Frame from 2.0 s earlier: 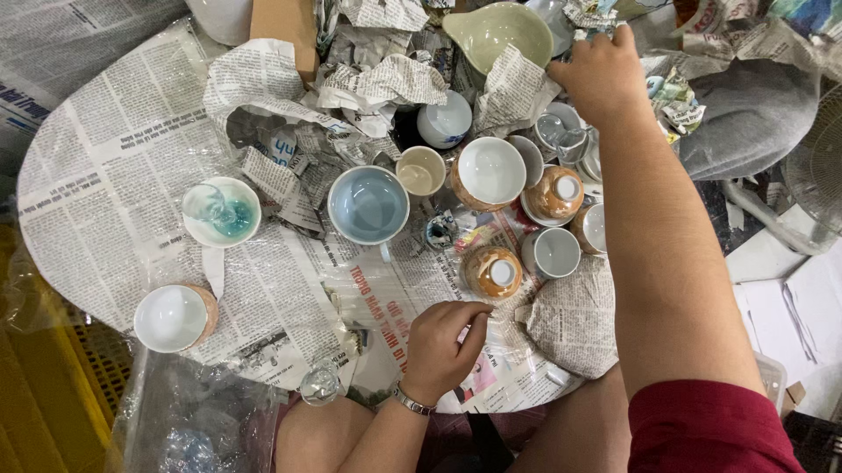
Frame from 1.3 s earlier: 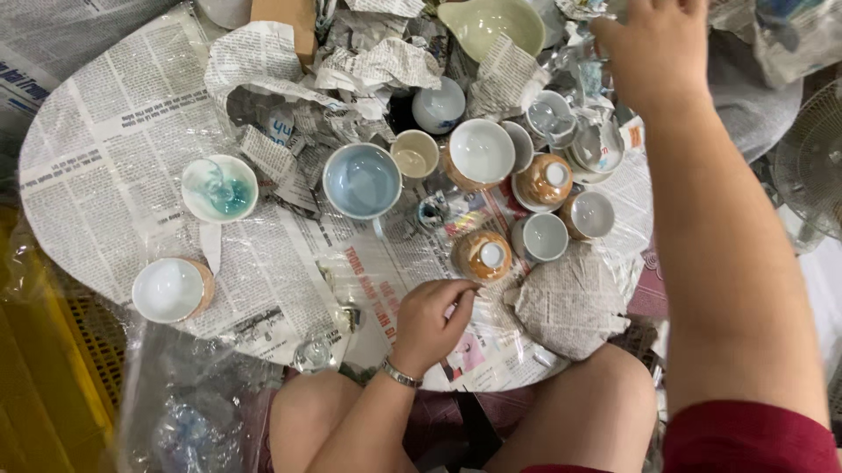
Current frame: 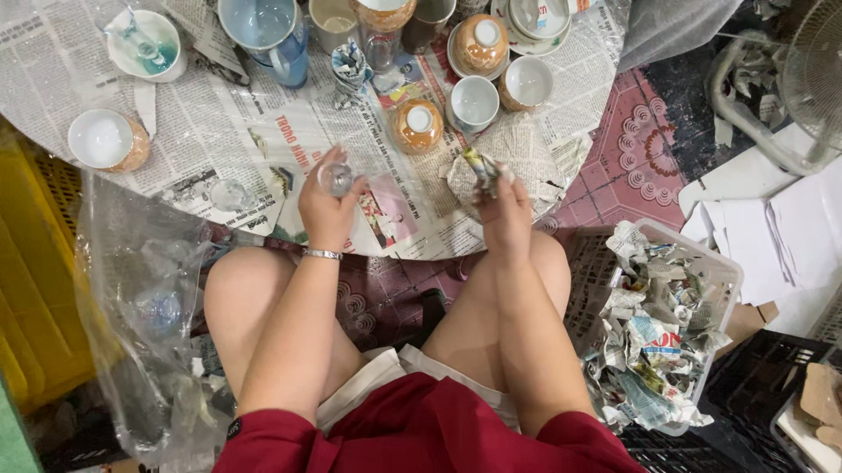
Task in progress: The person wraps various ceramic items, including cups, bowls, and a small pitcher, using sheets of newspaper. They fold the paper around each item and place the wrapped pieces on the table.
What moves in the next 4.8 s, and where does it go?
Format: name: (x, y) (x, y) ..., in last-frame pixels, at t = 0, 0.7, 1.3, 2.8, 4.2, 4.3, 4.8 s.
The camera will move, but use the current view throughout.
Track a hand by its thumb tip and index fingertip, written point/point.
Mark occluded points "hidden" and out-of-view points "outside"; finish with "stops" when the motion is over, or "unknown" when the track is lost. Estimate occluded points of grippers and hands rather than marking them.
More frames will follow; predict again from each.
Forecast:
small clear glass: (337, 177) (348, 154) (345, 145) stops
newspaper sheet with colour print: (483, 171) (444, 184) (379, 218) (401, 216) (381, 234) (386, 244) (405, 206)
left hand: (366, 176)/(338, 146) (367, 160)/(323, 126) (381, 215)/(384, 201) (391, 223)/(375, 232) (353, 209)/(346, 185) (367, 217)/(343, 180) (390, 234)/(371, 179)
right hand: (501, 180)/(492, 167) (443, 205)/(448, 169) (391, 256)/(391, 211) (428, 202)/(425, 218) (402, 245)/(403, 206) (397, 244)/(398, 224) (443, 197)/(433, 213)

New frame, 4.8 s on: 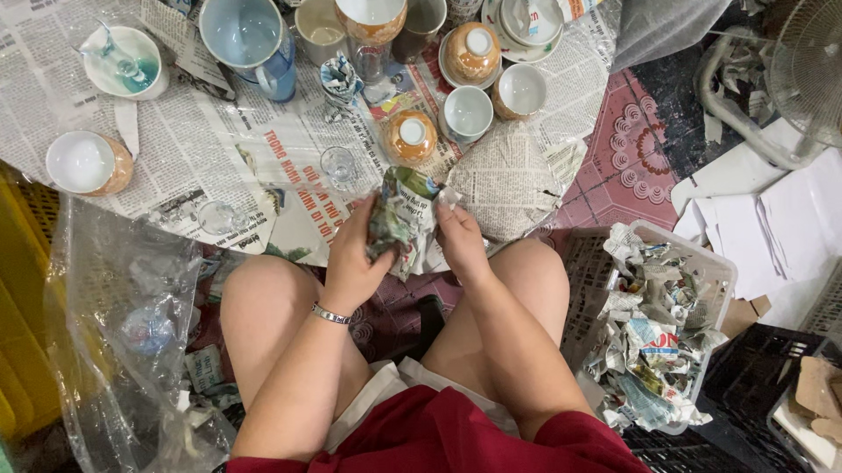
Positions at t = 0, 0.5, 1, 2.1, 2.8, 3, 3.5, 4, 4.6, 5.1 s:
newspaper sheet with colour print: (404, 217) (393, 224) (405, 252) (391, 250) (517, 190) (479, 195) (420, 220) (415, 236) (408, 238) (405, 238)
torn newspaper scrap: hidden hidden hidden (290, 213) (378, 292) (365, 340) (365, 384) (360, 396) (372, 338) hidden
left hand: (391, 248)/(370, 194) (356, 234)/(360, 217) (362, 230)/(363, 215) (301, 212)/(299, 204) (356, 279)/(360, 269) (373, 313)/(376, 282) (391, 307)/(380, 284) (376, 357)/(379, 337) (387, 282)/(384, 264) (411, 326)/(409, 304)
right hand: (443, 206)/(433, 223) (452, 197)/(443, 208) (451, 210)/(445, 217) (448, 203)/(442, 211) (593, 175)/(569, 146) (563, 174)/(540, 158) (451, 194)/(447, 202) (459, 191)/(456, 200) (455, 192)/(449, 188) (453, 192)/(451, 183)

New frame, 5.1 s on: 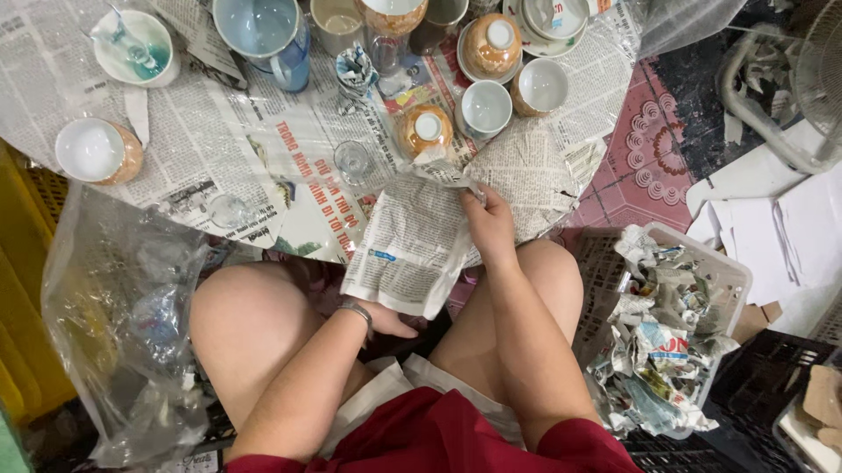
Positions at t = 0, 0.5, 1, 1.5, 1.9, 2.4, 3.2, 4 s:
small clear glass: (351, 158) (351, 158) (352, 160) (342, 190) hidden hidden hidden hidden
newspaper sheet with colour print: (412, 240) (417, 228) (407, 256) (398, 253) (410, 222) (410, 228) (395, 201) (389, 203)
left hand: (416, 330)/(414, 306) (344, 254)/(341, 233) (369, 185)/(343, 162) (338, 190)/(317, 180) (397, 250)/(397, 197) (408, 248)/(401, 224) (404, 252)/(402, 225) (350, 283)/(355, 213)
right hand: (462, 195)/(461, 185) (465, 209)/(466, 209) (440, 215)/(449, 220) (432, 213)/(436, 216) (457, 186)/(455, 172) (430, 232)/(461, 194) (447, 199)/(458, 179) (406, 253)/(405, 233)

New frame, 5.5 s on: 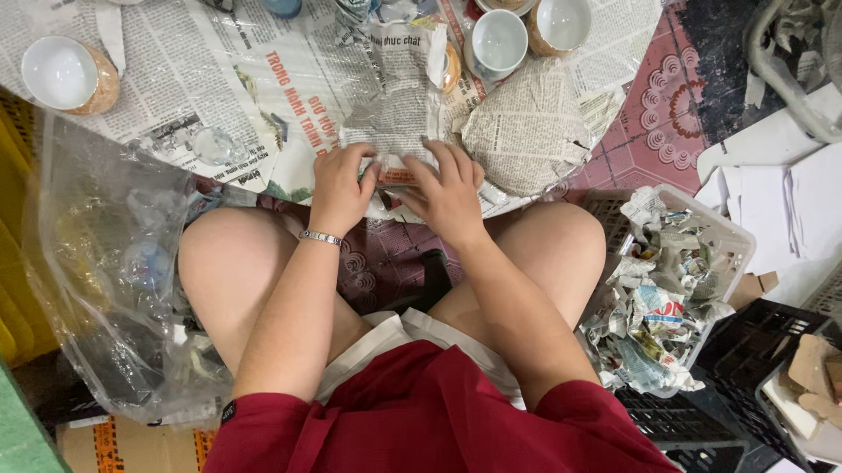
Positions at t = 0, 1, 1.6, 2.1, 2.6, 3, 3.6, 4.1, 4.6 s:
newspaper sheet with colour print: (397, 129) (398, 133) (403, 139) (409, 154) (410, 150) (413, 165) stops
left hand: (376, 165)/(370, 152) (392, 205)/(386, 163) (394, 192)/(389, 163) (396, 202)/(391, 173) (392, 196)/(388, 175) (399, 208)/(394, 181) (396, 192)/(397, 160) (403, 188)/(405, 166) (405, 176)/(408, 147)
right hand: (402, 199)/(409, 160) (400, 193)/(394, 165) (402, 179)/(411, 170) (409, 174)/(416, 161) (412, 206)/(411, 172) (421, 201)/(415, 176) (429, 194)/(423, 165) (427, 202)/(426, 163) (420, 184)/(425, 150)

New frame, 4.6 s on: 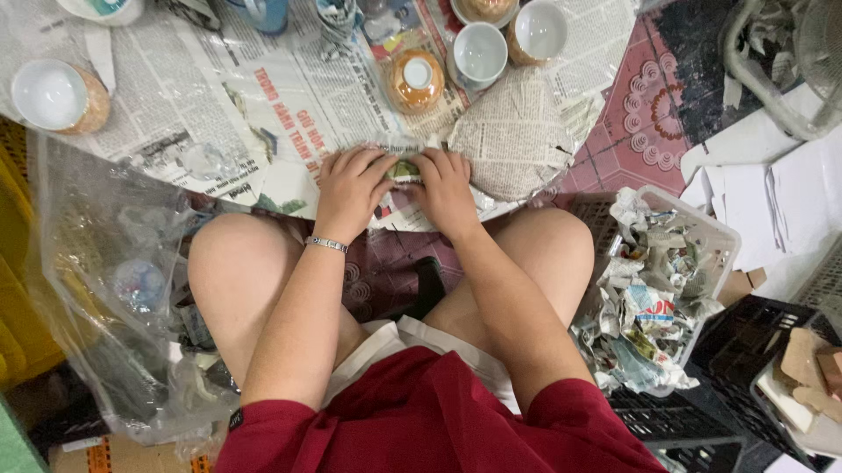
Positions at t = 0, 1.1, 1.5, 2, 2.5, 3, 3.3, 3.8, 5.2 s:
newspaper sheet with colour print: (404, 169) (408, 190) (407, 211) (408, 191) (408, 191) (394, 196) (403, 187) (396, 194) (399, 186)
left hand: (393, 183)/(395, 155) (390, 215)/(386, 187) (398, 240)/(403, 229) (403, 215)/(388, 185) (401, 215)/(400, 185) (381, 207)/(388, 204) (387, 201)/(391, 176) (403, 218)/(393, 180) (378, 207)/(407, 180)
right hand: (409, 191)/(412, 157) (403, 212)/(406, 169) (403, 224)/(400, 184) (403, 179)/(413, 167) (425, 164)/(413, 155) (428, 178)/(435, 167) (421, 184)/(441, 147) (410, 181)/(436, 142) (424, 167)/(410, 170)

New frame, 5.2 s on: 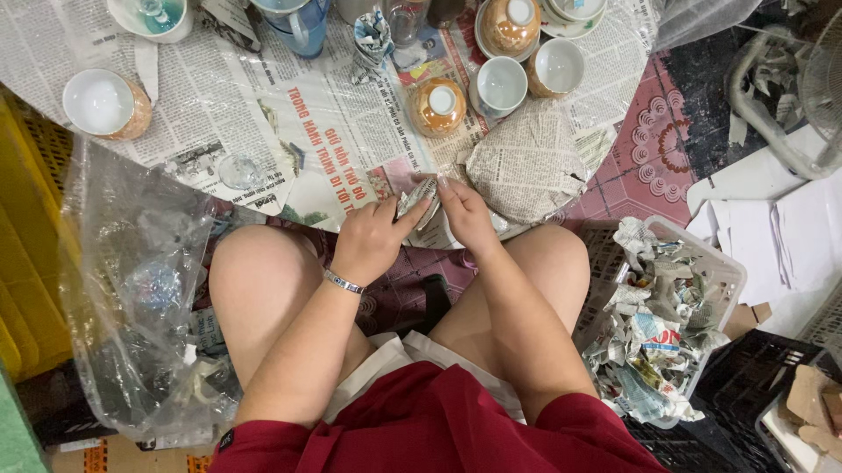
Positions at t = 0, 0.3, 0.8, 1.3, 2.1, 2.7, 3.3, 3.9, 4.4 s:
newspaper sheet with colour print: (418, 204) (420, 203) (433, 208) (419, 235) (421, 216) (426, 211) (434, 207) (420, 223) (420, 222)
left hand: (398, 223)/(427, 198) (403, 225)/(429, 196) (416, 226)/(438, 196) (405, 238)/(423, 226) (423, 233)/(407, 220) (426, 233)/(418, 198) (427, 229)/(422, 198) (395, 218)/(414, 232) (415, 239)/(421, 233)
right hand: (442, 186)/(428, 188) (442, 183)/(442, 198) (450, 178)/(445, 188) (432, 230)/(421, 207) (431, 191)/(431, 187) (436, 182)/(438, 184) (448, 171)/(439, 175) (423, 236)/(416, 193) (423, 227)/(415, 198)

